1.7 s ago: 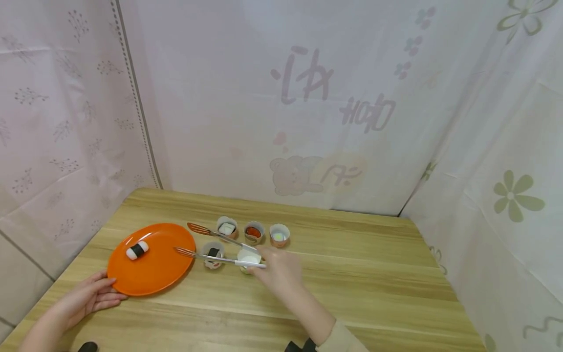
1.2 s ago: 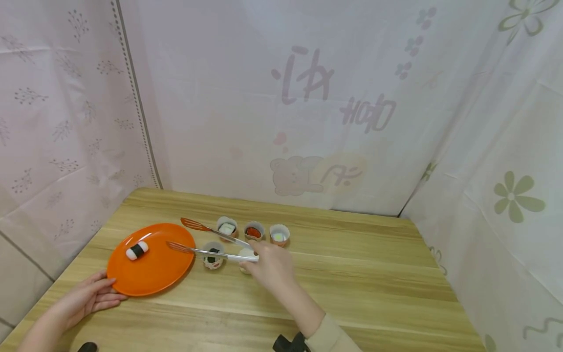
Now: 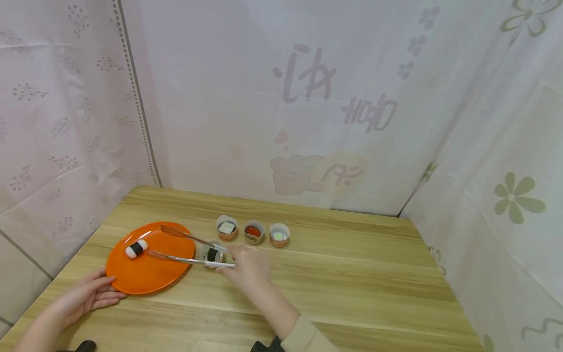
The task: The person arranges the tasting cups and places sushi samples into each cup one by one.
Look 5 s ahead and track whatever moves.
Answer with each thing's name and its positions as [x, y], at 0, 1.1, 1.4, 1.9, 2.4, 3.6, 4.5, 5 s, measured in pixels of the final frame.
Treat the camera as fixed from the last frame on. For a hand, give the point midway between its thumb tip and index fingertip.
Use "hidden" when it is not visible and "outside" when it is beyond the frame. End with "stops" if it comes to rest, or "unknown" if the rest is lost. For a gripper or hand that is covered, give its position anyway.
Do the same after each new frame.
metal tongs with white handles: [200, 250] [181, 259] [178, 259] [173, 260] [170, 259] [171, 258] [176, 257] [179, 256]
right hand: [232, 259] [212, 271] [209, 269] [204, 270] [200, 273] [200, 270] [205, 268] [211, 270]

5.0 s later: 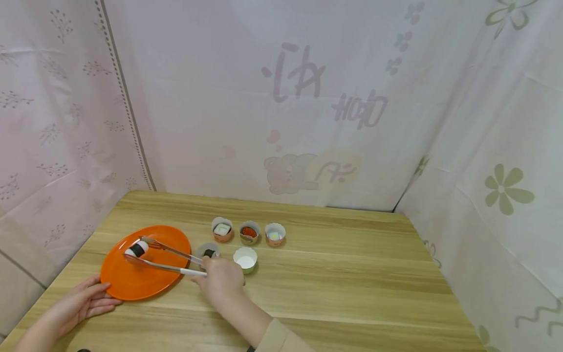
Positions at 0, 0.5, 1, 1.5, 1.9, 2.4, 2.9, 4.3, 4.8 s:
metal tongs with white handles: [174, 260] [180, 260] [191, 259] [204, 258] [216, 258] [230, 257] [249, 260] [288, 266] [289, 267]
white sushi with seaweed band: [136, 250] [141, 250] [149, 249] [161, 247] [174, 244] [188, 241] [210, 242] [246, 248] [246, 252]
right hand: [206, 272] [213, 270] [222, 269] [236, 269] [249, 269] [263, 270] [282, 272] [319, 278] [320, 280]

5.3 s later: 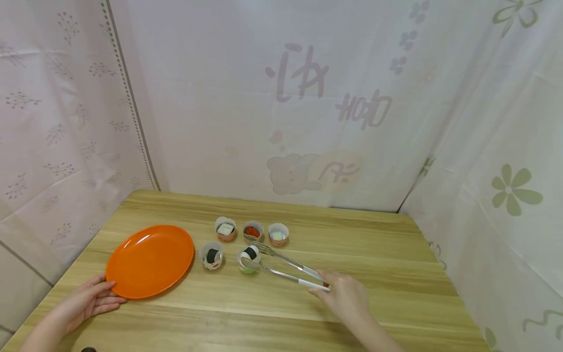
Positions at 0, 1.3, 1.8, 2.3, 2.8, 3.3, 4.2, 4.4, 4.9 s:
metal tongs with white handles: [293, 270] [293, 271] [297, 265] [308, 259] [318, 256] [330, 253] [351, 252] [356, 253] [364, 254]
right hand: [323, 282] [322, 284] [327, 282] [336, 278] [343, 275] [353, 274] [374, 274] [378, 276] [383, 277]

